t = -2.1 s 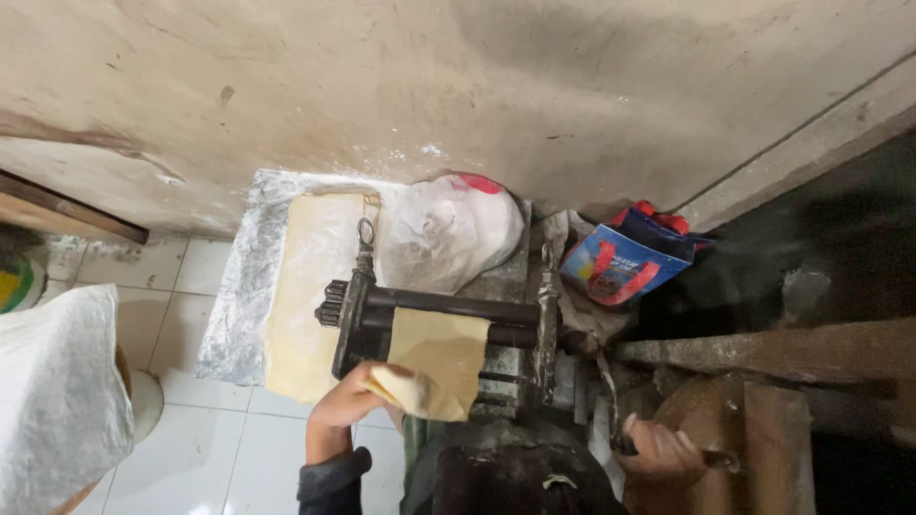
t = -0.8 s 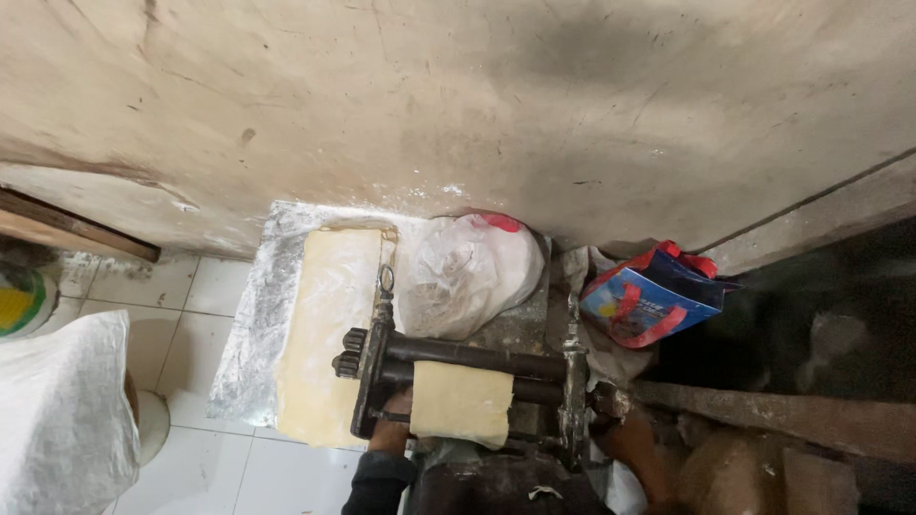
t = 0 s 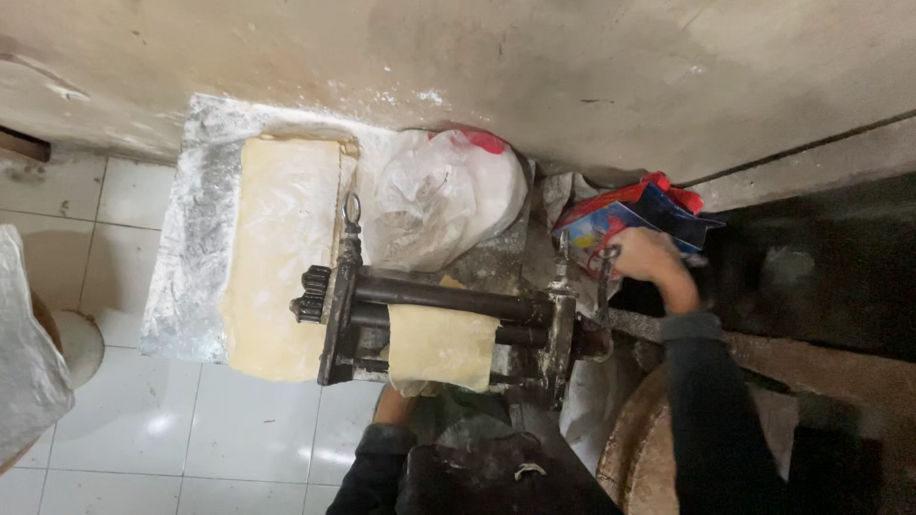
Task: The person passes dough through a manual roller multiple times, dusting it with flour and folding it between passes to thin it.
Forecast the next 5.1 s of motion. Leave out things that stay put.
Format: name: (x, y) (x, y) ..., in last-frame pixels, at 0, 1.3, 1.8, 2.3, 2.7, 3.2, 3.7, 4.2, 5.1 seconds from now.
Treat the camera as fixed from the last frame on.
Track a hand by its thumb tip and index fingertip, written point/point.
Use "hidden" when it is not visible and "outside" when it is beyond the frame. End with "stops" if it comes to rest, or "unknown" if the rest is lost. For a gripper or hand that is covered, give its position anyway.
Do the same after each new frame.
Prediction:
metal roller crank handle: (647, 256) (607, 332) (693, 449) (602, 294) (653, 461) (674, 267) (595, 349) (689, 420) (625, 352)
wide dough sheet: (441, 348) (444, 347) (445, 351) (442, 347) (440, 343) (432, 351) (432, 356) (433, 357) (428, 364)
left hand: (430, 378)/(434, 375) (423, 376)/(429, 390) (405, 373)/(427, 367) (402, 375)/(421, 372) (409, 369)/(426, 368) (406, 371)/(423, 368) (408, 370)/(427, 373) (408, 371)/(421, 373) (424, 378)/(423, 398)
right hand: (615, 266)/(615, 266) (569, 339)/(585, 343) (655, 410)/(669, 450) (589, 296)/(600, 295) (603, 459)/(626, 457) (651, 250)/(650, 259) (560, 351)/(587, 327) (648, 418)/(659, 395) (608, 376)/(616, 375)

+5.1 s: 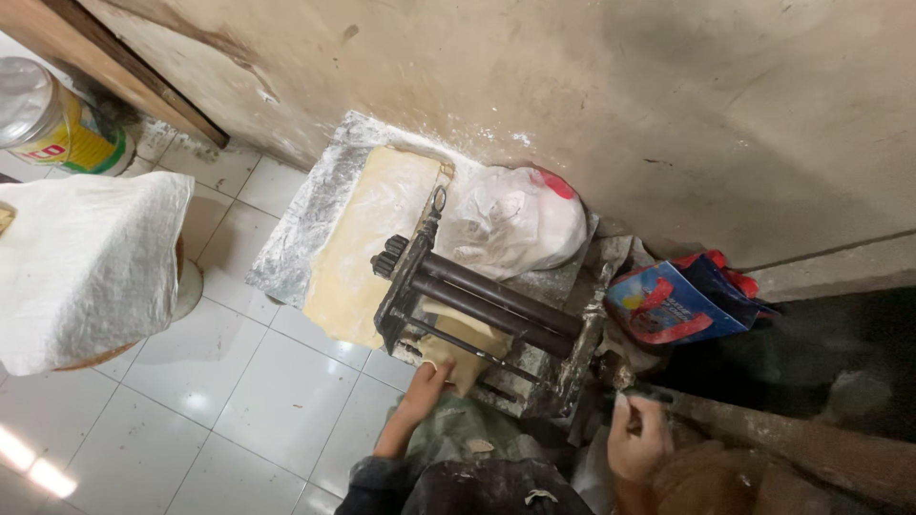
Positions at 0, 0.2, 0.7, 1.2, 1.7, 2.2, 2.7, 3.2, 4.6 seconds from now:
wide dough sheet: (458, 348) (446, 385) (235, 397) (227, 310) (364, 230) (372, 233) (365, 221) (375, 227) (355, 225)
left hand: (451, 358)/(444, 377) (435, 395)/(424, 404) (232, 426)/(256, 391) (220, 286)/(228, 280) (341, 244)/(334, 232) (344, 261)/(336, 258) (334, 255)/(331, 256) (324, 264)/(330, 267) (224, 273)/(240, 271)
right hand: (621, 402)/(628, 405) (504, 410)/(521, 379) (290, 379)/(315, 354) (299, 308)/(305, 298) (456, 161)/(461, 162) (425, 183)/(435, 180) (480, 198)/(491, 204) (499, 210)/(503, 204) (329, 226)/(348, 204)

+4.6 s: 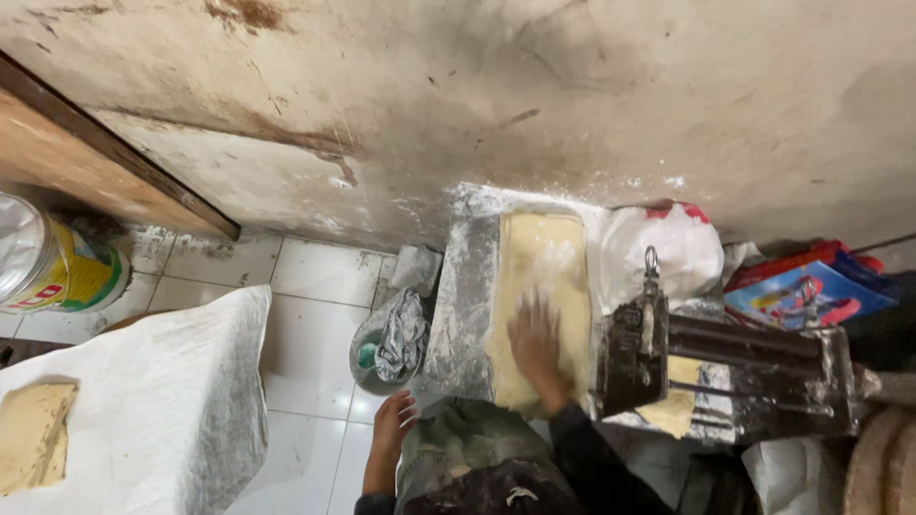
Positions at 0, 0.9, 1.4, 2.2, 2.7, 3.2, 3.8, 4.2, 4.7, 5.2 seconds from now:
metal roller crank handle: hidden hidden hidden hidden hidden hidden hidden hidden (854, 448) outside
narrow dough strip: hidden hidden hidden (645, 397) (651, 400) (649, 399) (689, 479) (812, 464) (851, 373) (809, 371)
left hand: (400, 394)/(409, 387) (384, 401)/(386, 399) (388, 433)/(395, 434) (521, 478)/(508, 483) (556, 497)/(545, 491) (548, 445)/(538, 443) (683, 484)/(688, 452) (797, 462)/(820, 441) (826, 369)/(859, 348) (792, 369)/(814, 347)
right hand: (509, 323)/(524, 297) (537, 258)/(547, 235) (546, 396)/(567, 372) (657, 376)/(696, 365) (658, 376)/(693, 370) (653, 392)/(665, 375) (715, 490)/(710, 469) (861, 482)/(893, 444) (808, 433)/(809, 434) outside

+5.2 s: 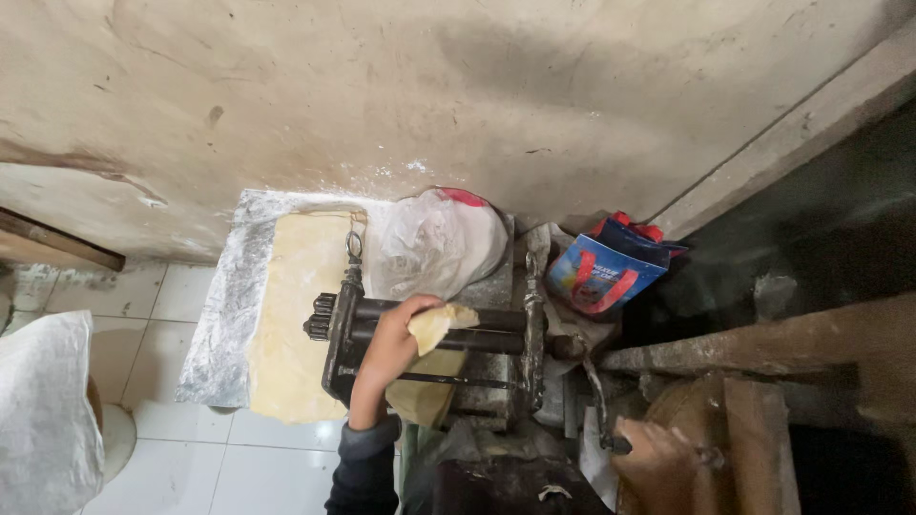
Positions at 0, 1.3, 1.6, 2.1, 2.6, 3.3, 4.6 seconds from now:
metal roller crank handle: (655, 451) (587, 308) (594, 321) (643, 465) (653, 281) (677, 375) (590, 362)
narrow dough strip: (441, 325) (448, 361) (448, 367) (453, 362) (451, 374) (443, 380) (444, 368)
left hand: (427, 325)/(440, 301) (416, 290)/(428, 300) (413, 315)/(435, 307) (418, 356)/(444, 351) (415, 374)/(439, 368) (392, 359)/(409, 350) (425, 376)/(426, 367)
right hand: (615, 442)/(623, 425) (571, 328)/(548, 310) (565, 331)/(568, 323) (596, 455)/(608, 448) (631, 255)/(631, 272) (630, 349)/(641, 357) (560, 358)/(564, 353)

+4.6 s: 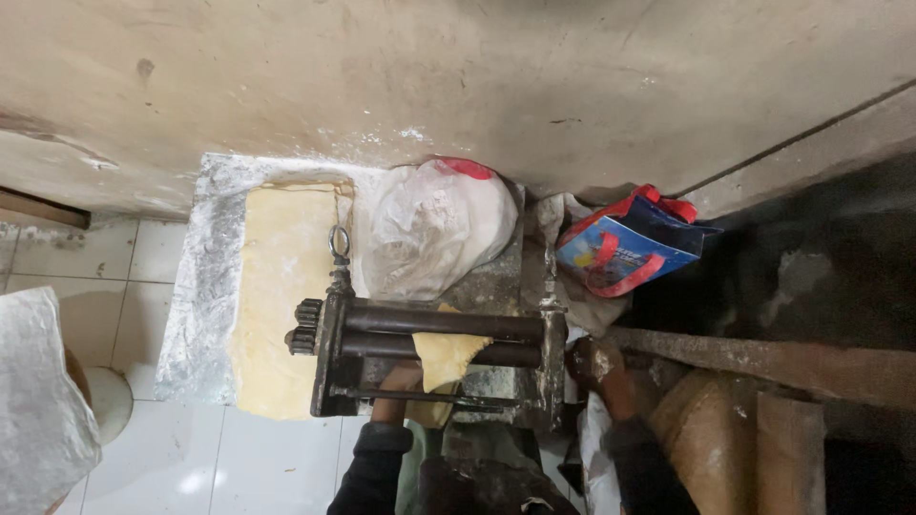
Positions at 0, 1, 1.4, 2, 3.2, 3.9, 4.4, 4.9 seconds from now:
metal roller crank handle: (601, 358) (624, 441) (698, 318) (640, 449) hidden hidden hidden hidden
narrow dough strip: (445, 360) (434, 369) (436, 375) (452, 361) (358, 421) (181, 283) (271, 287) (288, 297)
left hand: (425, 370)/(426, 360) (418, 363)/(422, 353) (431, 355)/(438, 346) (447, 364)/(460, 358) (324, 413)/(364, 391) (102, 284)/(148, 264) (242, 313)/(250, 316) (266, 292)/(252, 276)
right hand: (569, 353)/(573, 346) (582, 446)/(604, 452) (651, 301)/(657, 306) (593, 448)/(612, 447) (454, 464)/(435, 403) (172, 264)/(188, 249) (261, 330)/(270, 315) (286, 336)/(294, 322)

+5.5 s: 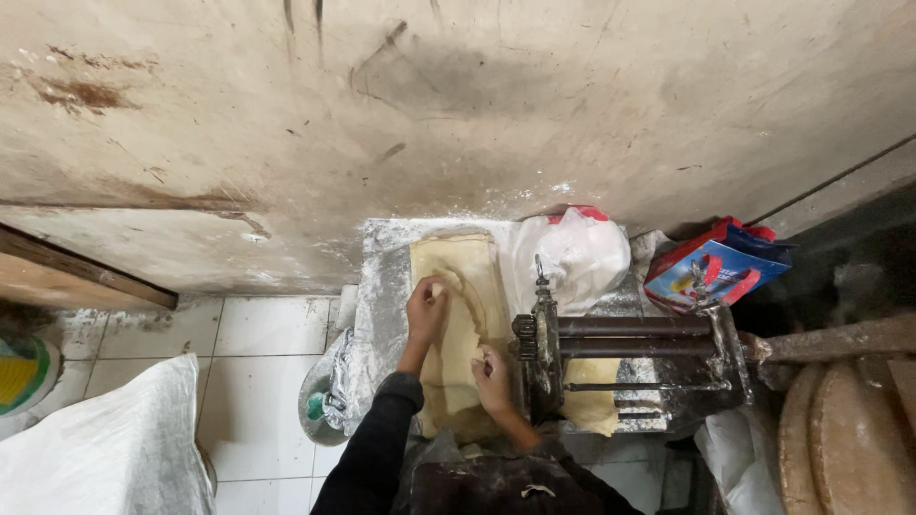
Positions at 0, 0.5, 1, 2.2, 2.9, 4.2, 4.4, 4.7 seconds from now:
metal roller crank handle: hidden hidden hidden hidden (781, 419) (890, 288) (760, 276) (722, 326)
folded dough piece: (590, 395) (590, 395) (590, 395) (603, 326) (663, 290) (602, 384) (609, 387) (622, 377)
left hand: (445, 293)/(443, 282) (454, 316)/(445, 288) (437, 363)/(413, 345) (586, 333)/(579, 306) (642, 290)/(634, 270) (581, 373)/(585, 363) (585, 388)/(584, 377) (601, 401)/(603, 381)
right hand: (471, 356)/(476, 340) (472, 377)/(475, 351) (453, 401)/(457, 360) (804, 354)/(798, 340) (741, 428)/(759, 426) (830, 283)/(844, 280) (734, 285)/(728, 283) (697, 333)/(700, 331)

